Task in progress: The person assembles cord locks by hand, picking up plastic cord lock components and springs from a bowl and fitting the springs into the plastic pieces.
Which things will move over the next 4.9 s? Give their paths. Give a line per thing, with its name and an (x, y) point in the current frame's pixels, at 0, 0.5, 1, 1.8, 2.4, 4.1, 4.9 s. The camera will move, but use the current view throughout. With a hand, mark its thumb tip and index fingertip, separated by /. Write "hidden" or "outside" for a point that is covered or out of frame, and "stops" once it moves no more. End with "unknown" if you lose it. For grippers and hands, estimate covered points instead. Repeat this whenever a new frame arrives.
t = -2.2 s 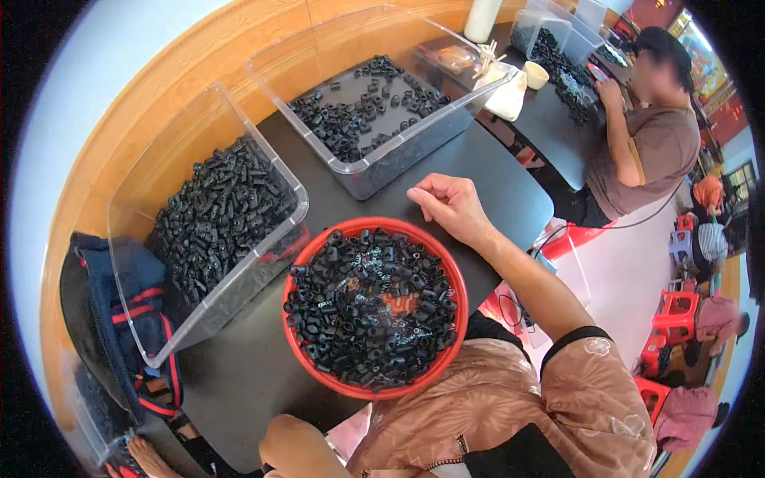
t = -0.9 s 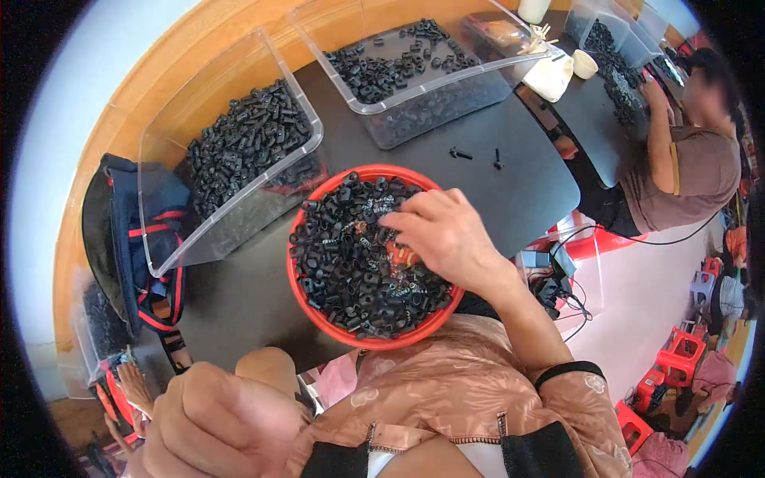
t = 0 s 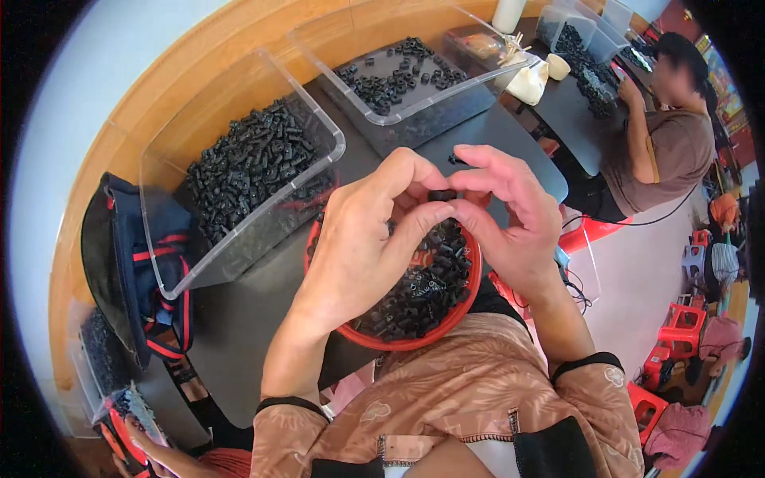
black plastic cord lock body: (442, 195) (354, 134) (367, 139) (413, 184) (418, 183) (371, 144) (370, 141)
small metal spring: hidden hidden hidden (429, 193) (430, 190) (377, 146) (377, 144)
left hand: (443, 205)/(434, 187) (352, 135)/(351, 122) (368, 140)/(376, 120) (415, 183)/(425, 175) (418, 181)/(421, 175) (350, 134)/(371, 130) unknown
right hand: (457, 203)/(464, 158) (420, 240)/(414, 234) (415, 244)/(418, 243) (444, 197)/(436, 203) (444, 194)/(442, 157) (413, 229)/(411, 224) (443, 213)/(446, 208)

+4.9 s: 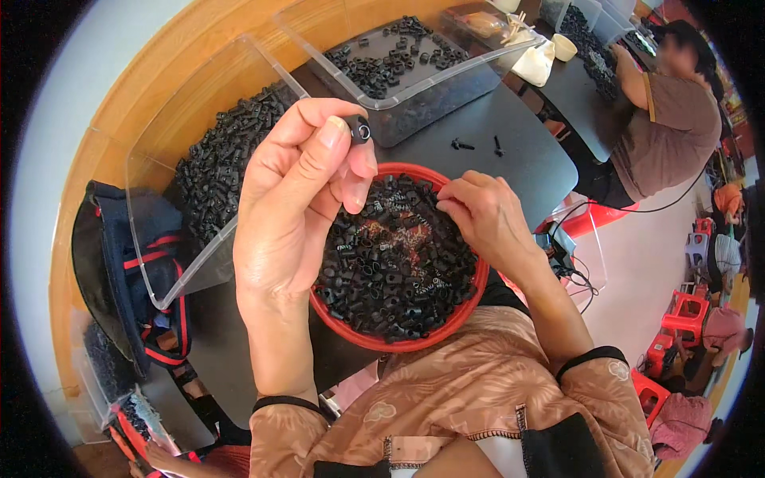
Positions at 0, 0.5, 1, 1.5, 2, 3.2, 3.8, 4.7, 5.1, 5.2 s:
black plastic cord lock body: (362, 132) (361, 131) (374, 140) (401, 164) (423, 175) (425, 161) (426, 163) (427, 172) (429, 168) (417, 164)
small metal spring: (370, 135) (370, 134) (381, 142) (407, 162) hidden hidden hidden hidden hidden hidden
right hand: (447, 204)/(450, 198) (418, 225)/(416, 218) (415, 225)/(414, 220) (440, 183)/(443, 164) (438, 167)/(439, 143) (458, 181)/(450, 157) (460, 186)/(455, 159) (454, 190)/(446, 166) (465, 179)/(461, 161) (464, 182)/(460, 168)

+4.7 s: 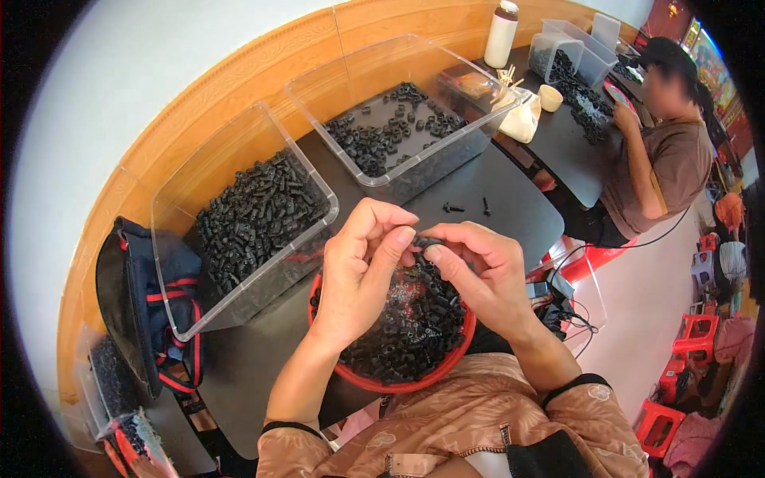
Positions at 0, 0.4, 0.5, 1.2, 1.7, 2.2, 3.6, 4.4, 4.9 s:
black plastic cord lock body: (411, 241) (414, 237) (404, 234) (353, 324) (334, 361) (315, 366) (307, 355) (318, 364) (358, 303)
small metal spring: hidden hidden hidden (356, 323) (336, 362) (315, 366) (307, 355) (319, 363) (362, 303)
black plastic cord lock plunger: (429, 243) (442, 231) (440, 234) (425, 273) hidden hidden hidden hidden hidden
black plastic cord lock plunger: hidden hidden hidden hidden hidden hidden hidden (377, 285) (368, 266)
left hand: (406, 230)/(408, 223) (410, 231)/(412, 226) (402, 229)/(406, 223) (348, 327)/(349, 315) (329, 366)/(327, 347) (309, 372)/(308, 359) (302, 365)/(300, 348) (308, 371)/(312, 356) (346, 307)/(349, 292)
right hand: (436, 255)/(429, 235) (447, 243)/(444, 228) (447, 246)/(444, 233) (432, 280)/(428, 268) (417, 270)/(417, 264) (425, 264)/(424, 257) (403, 290)/(399, 286) (380, 288)/(383, 284) (375, 268)/(357, 265)

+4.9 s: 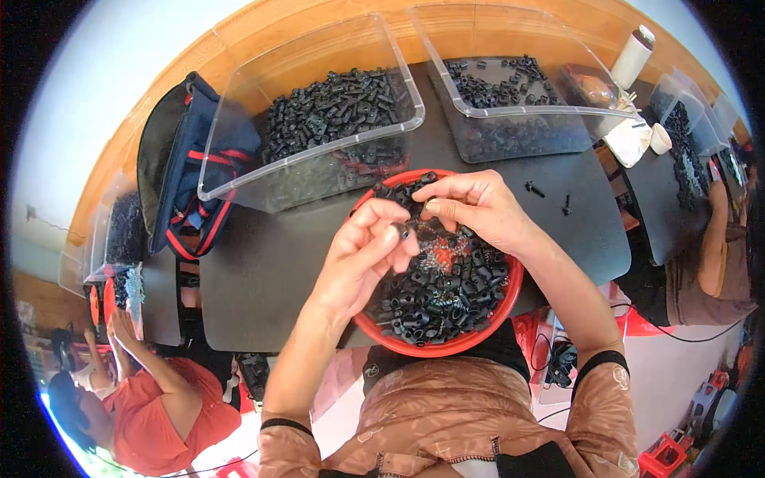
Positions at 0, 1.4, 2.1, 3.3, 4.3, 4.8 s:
black plastic cord lock body: (402, 231) (419, 212) (416, 216) hidden hidden hidden
left hand: (387, 228)/(397, 216) (420, 212)/(420, 205) (417, 218)/(417, 210) (404, 226)/(398, 216) (402, 203)/(409, 193) (454, 254)/(458, 242)
right hand: (434, 208)/(417, 197) (439, 215)/(421, 166) (440, 217)/(434, 221) (409, 240)/(422, 239) (470, 153)/(463, 178) (470, 167)/(467, 186)

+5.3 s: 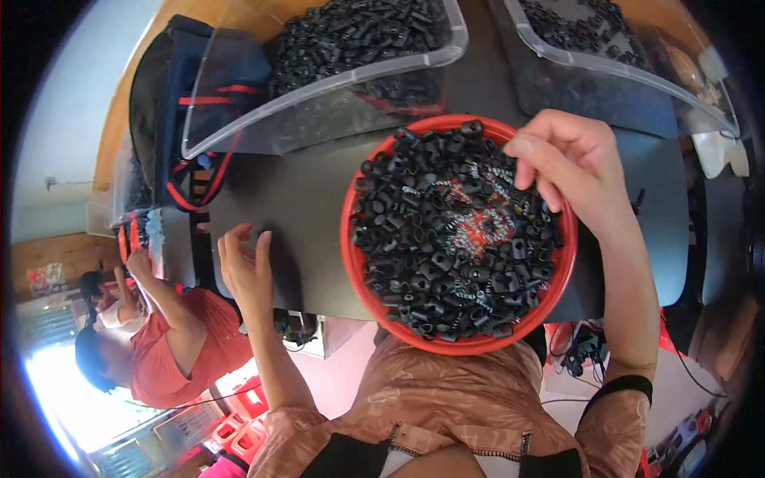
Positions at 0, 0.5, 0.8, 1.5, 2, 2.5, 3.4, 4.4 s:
black plastic cord lock body: (266, 243) (271, 243) (324, 228) (455, 200) (465, 212) (452, 201) (437, 196) (446, 196)
small metal spring: hidden hidden hidden (464, 200) (470, 211) (449, 203) (440, 198) hidden
left hand: (263, 234)/(249, 228) (272, 247)/(268, 239) (324, 228)/(324, 212) (449, 214)/(447, 193) (454, 225)/(452, 209) (440, 209)/(438, 189) (432, 203)/(438, 185) (441, 205)/(441, 173)
right hand: (518, 145)/(515, 158) (468, 234)/(476, 225) (465, 236)/(469, 225) (479, 203)/(484, 196) (482, 220)/(485, 203) (487, 218)/(490, 211) (497, 237)/(505, 227) (470, 196)/(456, 172)

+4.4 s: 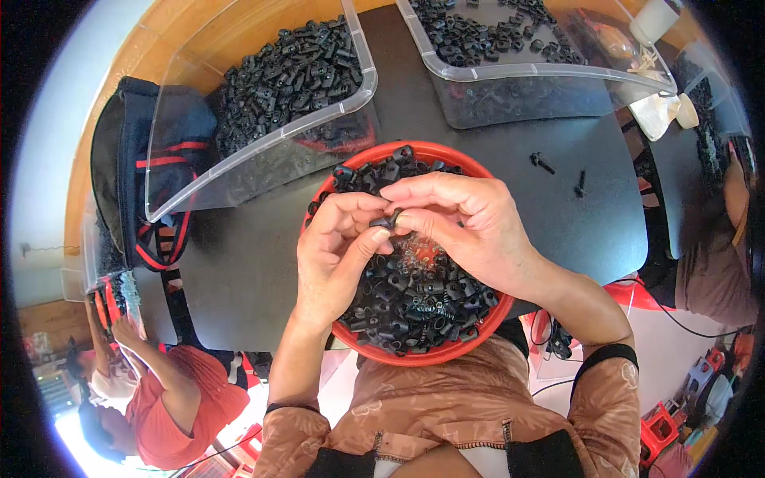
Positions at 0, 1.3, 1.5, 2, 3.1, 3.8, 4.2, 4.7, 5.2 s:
black plastic cord lock body: (381, 223) (386, 228) (382, 225) (380, 222) (393, 270) (197, 167) hidden hidden hidden
black plastic cord lock plunger: (396, 217) (402, 226) (399, 225) (395, 220) (405, 266) hidden hidden hidden hidden
left hand: (383, 230)/(377, 201) (387, 234)/(382, 221) (385, 232)/(378, 220) (381, 228)/(376, 218) (387, 272)/(383, 261) (205, 167)/(180, 142) (392, 207)/(387, 198) (404, 220)/(406, 205) (389, 209)/(392, 195)
right hand: (407, 218)/(389, 199) (413, 231)/(418, 229) (413, 231)/(417, 230) (406, 228)/(405, 226) (413, 276)/(414, 272) (437, 173)/(436, 189) (438, 165)/(439, 180) (449, 231)/(451, 229) (443, 237)/(452, 227)

